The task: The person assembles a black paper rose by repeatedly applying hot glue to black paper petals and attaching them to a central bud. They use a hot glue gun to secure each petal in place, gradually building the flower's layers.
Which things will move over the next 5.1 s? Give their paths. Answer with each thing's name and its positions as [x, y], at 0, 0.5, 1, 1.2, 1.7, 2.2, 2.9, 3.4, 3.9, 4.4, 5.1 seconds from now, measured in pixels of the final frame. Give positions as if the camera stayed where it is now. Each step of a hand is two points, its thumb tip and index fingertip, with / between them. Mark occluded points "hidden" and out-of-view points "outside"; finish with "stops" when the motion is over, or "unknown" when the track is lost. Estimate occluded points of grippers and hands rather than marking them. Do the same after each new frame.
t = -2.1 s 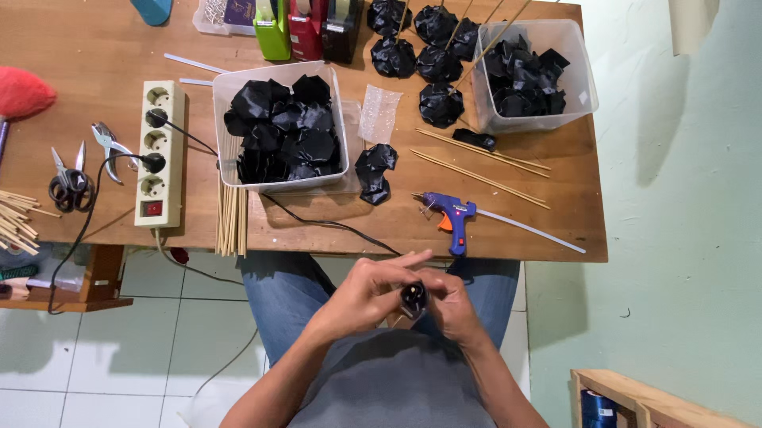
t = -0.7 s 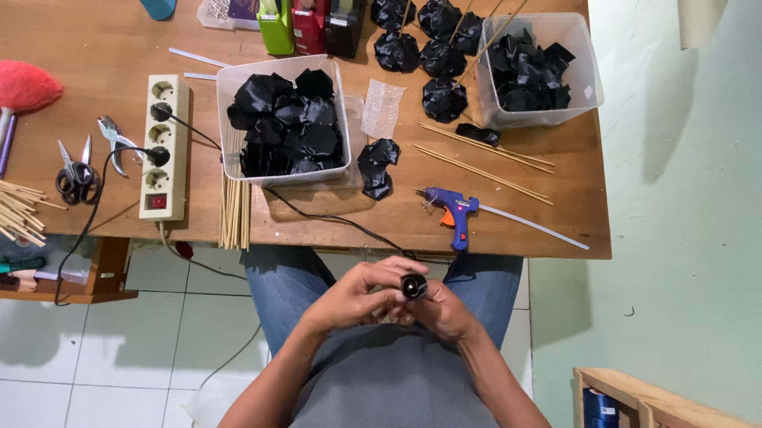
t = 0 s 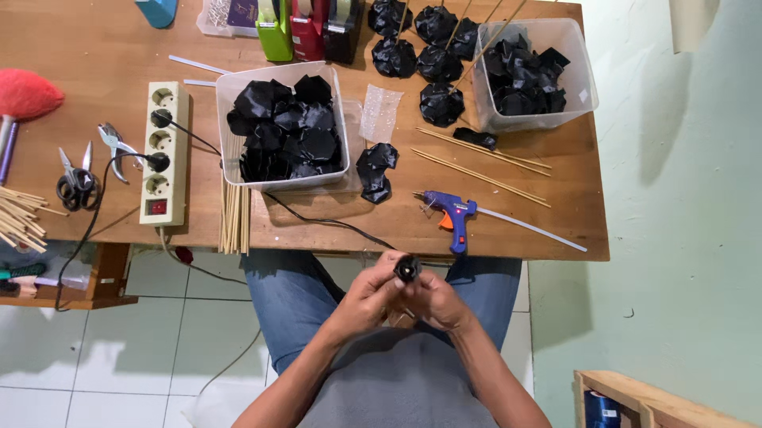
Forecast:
black rose on a wooden skewer: [407, 269] [329, 224] [341, 211] [356, 210] [364, 211] [341, 212] [342, 220] [351, 226] [342, 225] [345, 228] [352, 229]
blue hot glue gun: [454, 210] [454, 210] [454, 210] [454, 210] [454, 210] [456, 218] [437, 261] [429, 269] [438, 271] [455, 260] [452, 226]
black petal: [380, 157] [381, 161] [398, 174] [378, 219] [390, 239] [380, 232] [381, 239] [383, 241] [379, 238] [383, 242] [391, 259]
left hand: [404, 277]/[412, 293] [340, 245]/[356, 240] [353, 229]/[368, 234] [384, 226]/[383, 217] [381, 240]/[380, 237] [368, 230]/[373, 226] [379, 236]/[381, 229] [378, 240]/[383, 233] [375, 238]/[378, 230] [376, 240]/[382, 231] [388, 254]/[392, 251]
right hand: [403, 290]/[401, 293] [392, 164]/[396, 155] [411, 190]/[419, 195] [391, 238]/[398, 240] [410, 233]/[422, 207] [458, 242]/[470, 233] [426, 272]/[425, 276] [420, 271]/[431, 286] [429, 274]/[441, 292] [446, 260]/[459, 283] [451, 226]/[445, 240]

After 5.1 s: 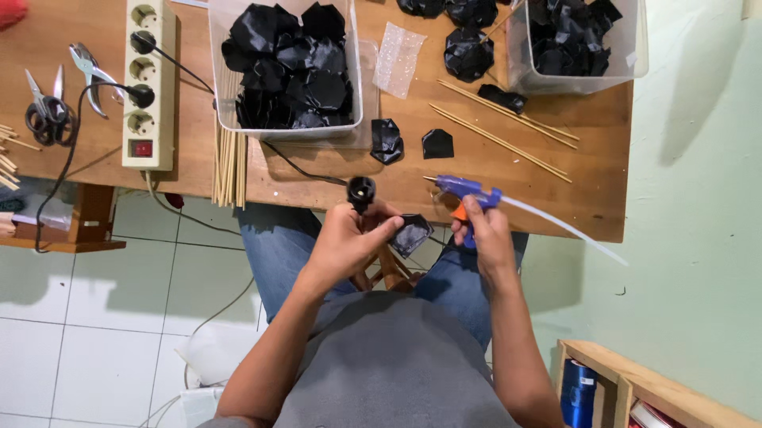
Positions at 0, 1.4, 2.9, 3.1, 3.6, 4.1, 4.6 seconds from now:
black rose on a wooden skewer: [361, 191] [642, 200] [419, 229] [417, 227] [424, 227] [420, 223] [416, 225]
black petal: [411, 234] [399, 247] [433, 226] [434, 225] [439, 221] [436, 220] [431, 225]
left hand: [399, 221]/[404, 219] [390, 233]/[392, 241] [413, 213]/[425, 208] [404, 213]/[418, 199] [425, 247]/[422, 186] [429, 240]/[420, 189] [432, 250]/[436, 187]
right hand: [467, 194]/[459, 209] [604, 221]/[593, 195] [440, 240]/[444, 240] [439, 239]/[443, 240] [441, 241]/[448, 239] [437, 241]/[441, 240] [433, 243]/[438, 243]

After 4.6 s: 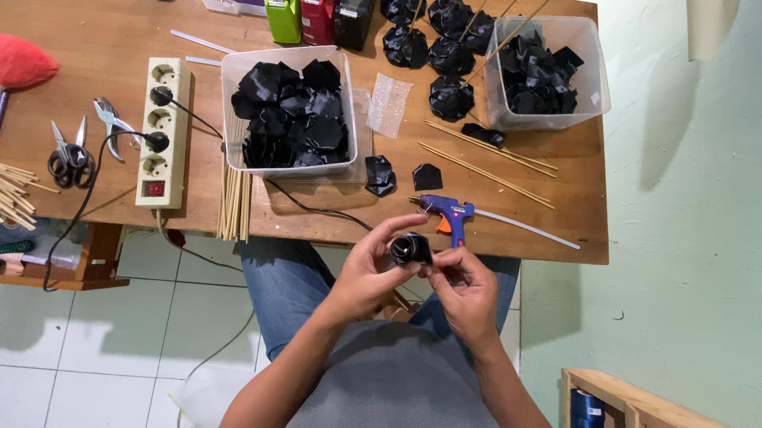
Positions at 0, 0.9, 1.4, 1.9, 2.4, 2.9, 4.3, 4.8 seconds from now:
black rose on a wooden skewer: [408, 250] [399, 265] [408, 273] [415, 282] [416, 286] [415, 287] [412, 282] [395, 255]
left hand: [423, 271]/[424, 214] [423, 287]/[421, 280] [425, 277]/[435, 280] [435, 289]/[436, 288] [429, 293]/[434, 289] [423, 297]/[429, 290] [402, 283]/[411, 283] [393, 261]/[396, 263]
right hand: [425, 266]/[430, 266] [421, 282]/[430, 281] [427, 278]/[428, 283] [430, 280]/[433, 285] [432, 280]/[422, 290] [434, 285]/[429, 296] [445, 194]/[446, 196] [433, 177]/[437, 167]

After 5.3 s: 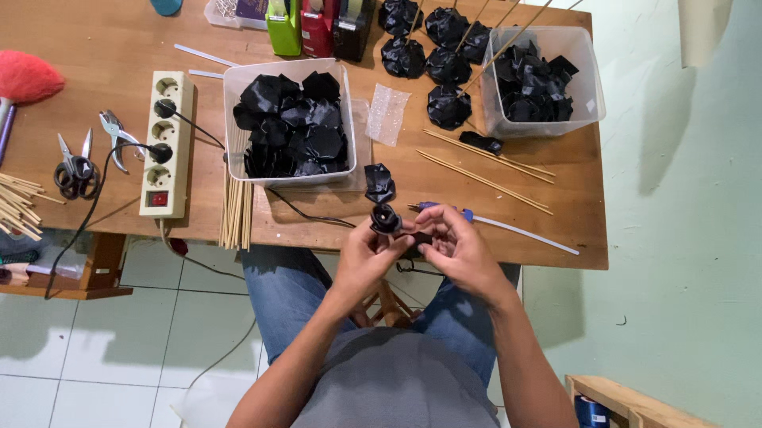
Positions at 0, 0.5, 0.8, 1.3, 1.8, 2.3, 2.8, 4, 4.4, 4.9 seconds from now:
black rose on a wooden skewer: [385, 219] [354, 206] [345, 204] [352, 205] [354, 205] [348, 205] [357, 209] [409, 229] [589, 223] [433, 280]
blue hot glue gun: [445, 213] [447, 218] [451, 226] [442, 259] [435, 260] [446, 260] [454, 251] [447, 212] stops
black petal: [418, 241] [396, 233] [391, 233] [396, 235] [395, 234] [390, 234] [395, 240] [411, 298] [399, 283] [398, 251]
left hand: [412, 240]/[411, 225] [383, 226]/[383, 222] [381, 224]/[380, 224] [385, 225]/[384, 225] [386, 228]/[383, 226] [381, 225]/[380, 224] [388, 233]/[385, 231] [410, 292]/[410, 290] [398, 278]/[400, 277] [387, 244]/[390, 238]
right hand: [418, 247]/[417, 216] [448, 243]/[461, 232] [441, 255]/[447, 240] [424, 268]/[430, 274] [423, 265]/[439, 279] [435, 265]/[451, 283] [442, 254]/[453, 275] [396, 257]/[394, 251] [543, 229]/[540, 228] [426, 277]/[422, 275]

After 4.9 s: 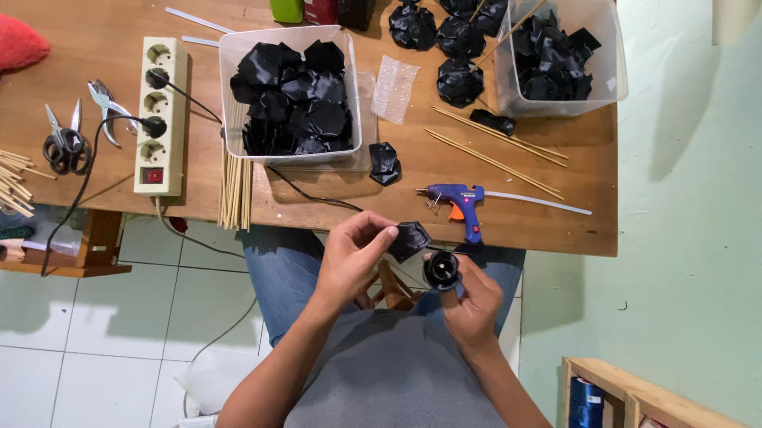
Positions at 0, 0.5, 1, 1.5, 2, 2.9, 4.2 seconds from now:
black rose on a wooden skewer: [442, 270] [422, 260] [421, 258] [416, 260] [417, 256] [415, 262] [304, 205]
left hand: [395, 231]/[398, 224] [410, 244]/[416, 243] [404, 275]/[419, 235] [416, 279]/[429, 227] [418, 273]/[428, 233] [416, 282]/[409, 242] [319, 217]/[335, 218]
right hand: [435, 266]/[431, 264] [426, 262]/[422, 265] [426, 265]/[425, 274] [418, 268]/[416, 267] [420, 269]/[417, 272] [418, 269]/[413, 268] [378, 199]/[370, 184]

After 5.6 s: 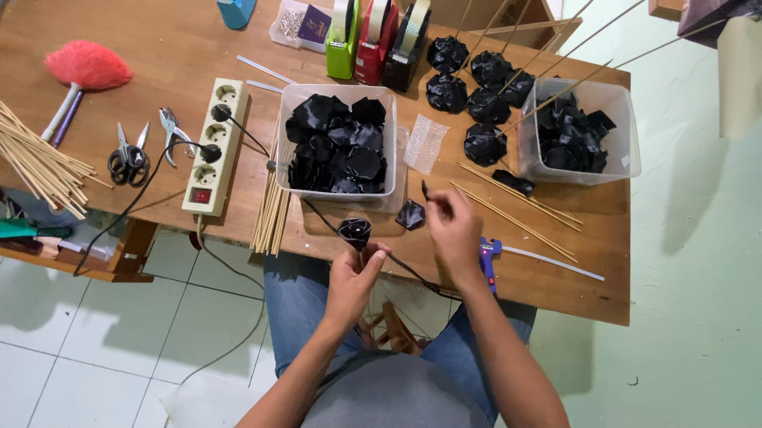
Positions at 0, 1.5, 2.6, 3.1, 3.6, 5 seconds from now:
black rose on a wooden skewer: [354, 232] [368, 225] [379, 225] [378, 226] [386, 232] [449, 302]
blue hot glue gun: [488, 252] [486, 281] [470, 290] [479, 291] [490, 284] [497, 248]
black petal: [425, 190] [418, 254] [427, 255] [426, 257] [431, 265] [466, 359]
left hand: [383, 253]/[386, 245] [401, 249]/[403, 243] [409, 251]/[409, 244] [408, 252]/[409, 246] [415, 260]/[417, 252] [460, 335]/[459, 327]
right hand: [426, 208]/[427, 202] [477, 292]/[468, 294] [454, 293]/[469, 311] [464, 293]/[478, 309] [476, 288]/[487, 298] [443, 318]/[440, 312]

